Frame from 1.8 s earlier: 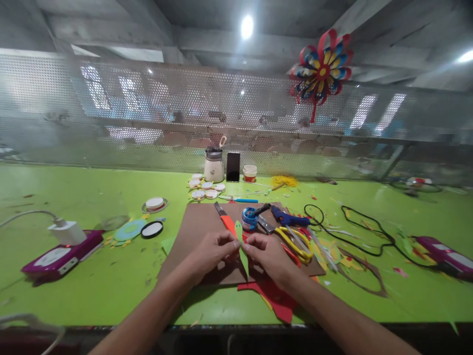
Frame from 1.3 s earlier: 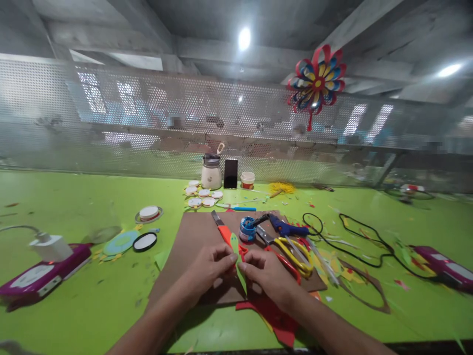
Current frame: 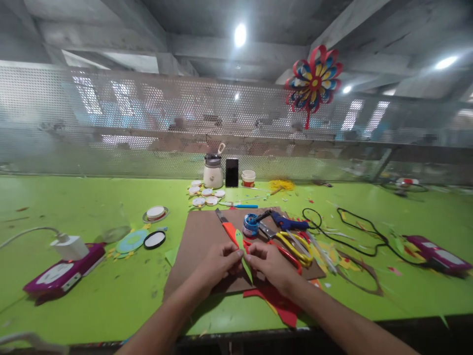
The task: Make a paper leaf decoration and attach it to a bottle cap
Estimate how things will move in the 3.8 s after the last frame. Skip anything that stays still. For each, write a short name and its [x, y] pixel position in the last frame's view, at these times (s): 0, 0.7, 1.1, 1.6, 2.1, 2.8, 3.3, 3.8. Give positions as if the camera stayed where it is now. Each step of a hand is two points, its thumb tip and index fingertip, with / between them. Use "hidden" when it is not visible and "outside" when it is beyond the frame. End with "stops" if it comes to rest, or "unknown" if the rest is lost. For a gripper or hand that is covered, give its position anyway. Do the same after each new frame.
green paper leaf: [243, 253] [247, 251] [250, 246] [247, 255] stops
white and red round cap: [212, 200] [212, 200] [212, 200] [212, 200] [212, 198] [211, 190] [218, 184] [233, 188]
left hand: [248, 250]/[241, 261] [247, 246]/[242, 255] [233, 236]/[226, 240] [206, 200]/[203, 195] [213, 200]/[211, 193] [212, 196]/[212, 178] [221, 189]/[216, 172] [235, 187]/[232, 176]
right hand: [242, 254]/[248, 263] [245, 251]/[252, 258] [249, 247]/[255, 253] [243, 254]/[252, 259] [243, 258]/[249, 262] [244, 259]/[249, 263] [241, 258]/[248, 263] [244, 256]/[252, 261]

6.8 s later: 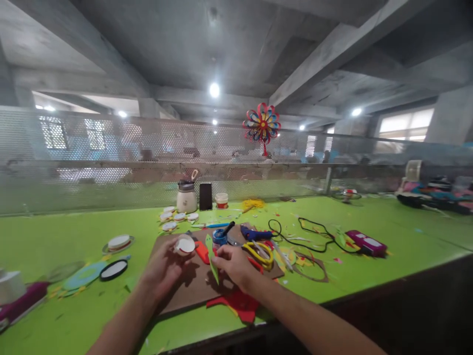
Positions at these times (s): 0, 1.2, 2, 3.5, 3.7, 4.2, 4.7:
green paper leaf: [211, 257] [214, 253] [204, 245] [210, 245] [210, 245] [213, 243] [210, 249]
white and red round cap: hidden [192, 250] [191, 249] [201, 247] stops
right hand: [209, 259]/[215, 262] [215, 255]/[218, 258] [201, 248]/[207, 252] [211, 245]/[212, 249] [211, 244]/[213, 249] [214, 245]/[215, 249] [210, 247]/[212, 252]

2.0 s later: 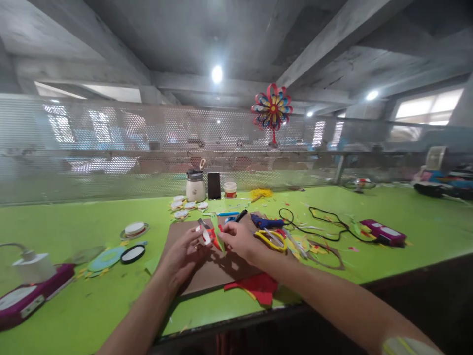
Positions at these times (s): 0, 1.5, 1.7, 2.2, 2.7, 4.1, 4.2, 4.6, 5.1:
green paper leaf: [217, 232] [225, 232] [225, 232] [227, 230] [224, 236] [219, 242] [219, 242] [224, 240] [225, 235]
white and red round cap: [205, 236] [215, 234] [217, 233] [217, 231] [217, 232] [214, 244] [215, 245] [216, 239] [216, 236]
left hand: [205, 231]/[204, 228] [214, 235]/[219, 223] [214, 236]/[218, 223] [216, 237]/[218, 222] [218, 240]/[217, 222] [217, 241]/[225, 231] [217, 241]/[225, 232] [216, 239]/[222, 229] [216, 235]/[221, 228]
right hand: [215, 235]/[221, 238] [226, 231]/[226, 236] [227, 230]/[228, 235] [229, 231]/[230, 236] [225, 233]/[227, 239] [218, 243]/[219, 244] [218, 244]/[220, 244] [224, 238]/[225, 241] [226, 233]/[227, 238]

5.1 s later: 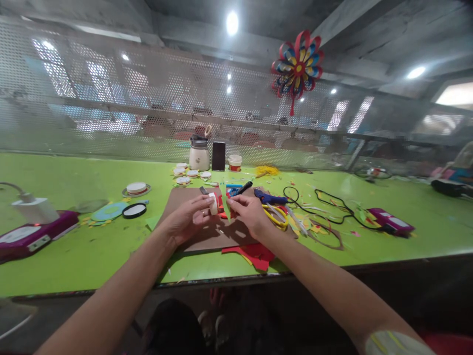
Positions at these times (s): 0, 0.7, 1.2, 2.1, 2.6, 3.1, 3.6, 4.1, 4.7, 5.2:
white and red round cap: [215, 203] [212, 209] [213, 207] [211, 208] [215, 208] [214, 202] [215, 203] [213, 205] [216, 210] [201, 193]
left hand: [216, 202]/[221, 196] [219, 205]/[218, 204] [218, 205]/[222, 202] [214, 208]/[216, 203] [214, 210]/[220, 204] [213, 203]/[214, 198] [215, 206]/[218, 198] [213, 205]/[209, 196] [219, 215]/[223, 201] [200, 190]/[205, 191]

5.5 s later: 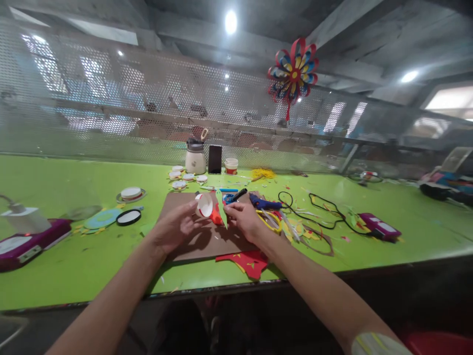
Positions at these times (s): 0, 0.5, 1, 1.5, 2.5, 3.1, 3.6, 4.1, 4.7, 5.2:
green paper leaf: [221, 208] [218, 216] [199, 199] [194, 201] [191, 196] [199, 182] [201, 189] [200, 190] [199, 191] [207, 190]
white and red round cap: [205, 205] [216, 214] [206, 206] [201, 206] [200, 204] [204, 187] [206, 195] [205, 196] [206, 199] [211, 198]
blue and black paint pen: [239, 195] [239, 195] [239, 195] [239, 195] [233, 193] [235, 188] [235, 187] [235, 189] [239, 182] [242, 180]
left hand: [202, 204]/[210, 203] [213, 213]/[222, 210] [203, 204]/[209, 203] [198, 201]/[203, 204] [201, 203]/[204, 203] [203, 187]/[206, 187] [206, 192]/[211, 193] [206, 195]/[208, 194] [208, 201]/[207, 198] [209, 197]/[213, 195]
right hand: [222, 208]/[224, 213] [216, 215]/[217, 219] [220, 211]/[220, 214] [218, 212]/[219, 218] [228, 197]/[228, 194] [234, 184]/[236, 191] [237, 183]/[238, 188] [235, 187]/[235, 191] [245, 178]/[246, 183] [250, 175]/[250, 181]

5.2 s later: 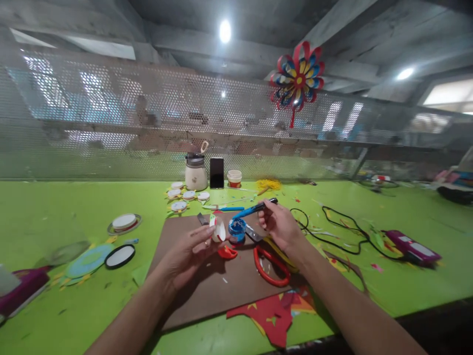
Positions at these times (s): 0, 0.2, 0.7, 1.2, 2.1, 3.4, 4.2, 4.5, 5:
green paper leaf: [213, 221] hidden hidden hidden hidden [212, 238] [208, 238] [204, 240] [199, 236]
white and red round cap: [219, 231] [215, 227] [214, 226] [216, 223] [223, 233] [202, 226] [201, 227] [198, 226] [196, 224]
blue and black paint pen: [255, 209] [257, 205] [254, 209] [246, 228] stops
scissors with red and yellow handles: [269, 256] [269, 256] [269, 256] [269, 256] [269, 256] hidden [267, 253] [267, 248] [279, 239]
left hand: [217, 231]/[220, 225] [209, 226]/[214, 223] [207, 227]/[212, 220] [215, 230]/[219, 215] [213, 226]/[226, 222] [191, 224]/[209, 215] [191, 225]/[206, 209] [188, 224]/[202, 215] [188, 221]/[193, 218]
right hand: [263, 200]/[262, 205] [266, 198]/[265, 203] [258, 204]/[256, 207] [245, 225]/[243, 208] [225, 248]/[219, 214] unknown

